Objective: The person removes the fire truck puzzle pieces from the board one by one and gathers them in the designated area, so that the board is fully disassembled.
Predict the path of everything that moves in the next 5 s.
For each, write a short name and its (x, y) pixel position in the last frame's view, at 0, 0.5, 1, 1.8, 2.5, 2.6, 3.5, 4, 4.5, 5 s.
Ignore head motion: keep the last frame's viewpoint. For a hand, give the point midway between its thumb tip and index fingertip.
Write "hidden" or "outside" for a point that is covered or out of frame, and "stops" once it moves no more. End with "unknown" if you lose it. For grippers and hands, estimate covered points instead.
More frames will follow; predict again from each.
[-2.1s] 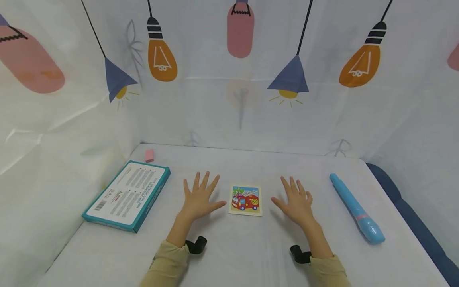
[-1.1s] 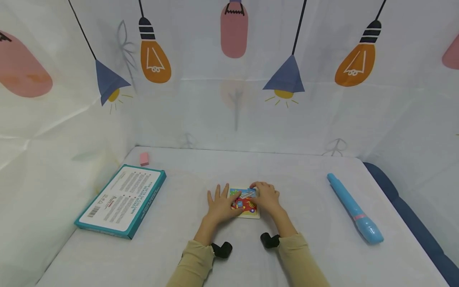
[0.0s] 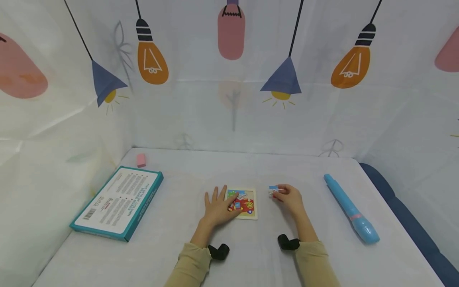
puzzle piece with blue sky and white mountain: (274, 190) (288, 190) (303, 192) (316, 195) hidden hidden (317, 198) stops
right hand: (277, 192) (293, 192) (308, 195) (322, 199) (321, 196) (319, 195) (278, 188) (258, 193) (246, 198) (245, 197)

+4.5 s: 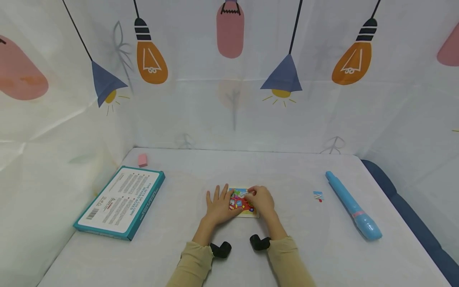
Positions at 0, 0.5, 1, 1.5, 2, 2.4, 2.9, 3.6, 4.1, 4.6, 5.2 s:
puzzle piece with blue sky and green tab: (242, 192) (243, 192) (251, 185) (268, 185) (284, 187) (296, 189) (304, 193) (306, 196) stops
right hand: (248, 196) (246, 195) (256, 188) (274, 188) (290, 190) (303, 194) (313, 198) (317, 199) (304, 192) (276, 190) (258, 191)

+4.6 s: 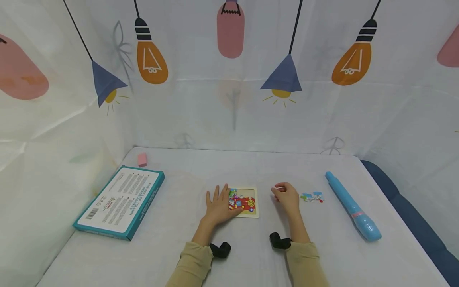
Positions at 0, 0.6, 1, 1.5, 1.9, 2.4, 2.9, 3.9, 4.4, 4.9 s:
puzzle piece with green tree: (234, 193) (234, 193) (234, 193) (234, 193) (233, 191) (241, 185) (265, 185) (289, 193) stops
right hand: (276, 190) (258, 191) (242, 194) (235, 198) (236, 196) (245, 186) (268, 186) (294, 195) stops

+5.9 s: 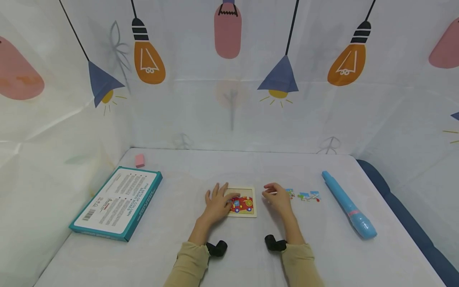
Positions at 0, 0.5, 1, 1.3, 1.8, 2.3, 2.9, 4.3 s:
red puzzle piece with yellow hose reel: (249, 203) (249, 203) (248, 201) (248, 200) (248, 199) (256, 193) (280, 194) (315, 204)
right hand: (266, 192) (252, 198) (250, 204) (251, 203) (251, 201) (259, 194) (286, 194) (324, 208)

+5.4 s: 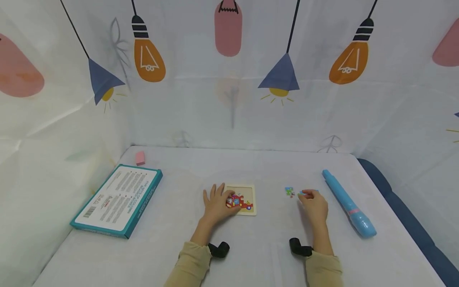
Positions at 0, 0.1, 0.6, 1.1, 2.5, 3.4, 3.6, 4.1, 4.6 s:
red puzzle piece with blue window: (240, 200) (240, 200) (240, 200) (240, 200) (251, 194) (286, 197) (296, 199) (305, 205) (309, 206)
right hand: (305, 196) (299, 195) (274, 192) (258, 193) (251, 192) (288, 195) (296, 198) (310, 206) (315, 207)

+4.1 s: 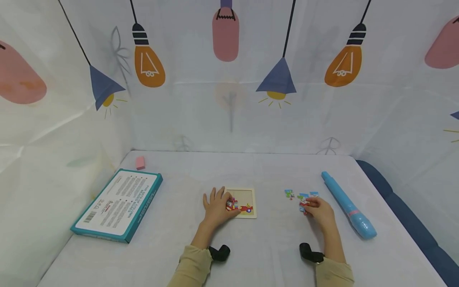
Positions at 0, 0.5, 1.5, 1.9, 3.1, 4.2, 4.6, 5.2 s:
red and white truck cab puzzle piece: (232, 203) (232, 203) (232, 203) (232, 203) (231, 201) (252, 191) (271, 194) (291, 201)
right hand: (309, 207) (315, 208) (288, 198) (271, 197) (231, 204) (255, 193) (274, 195) (294, 202)

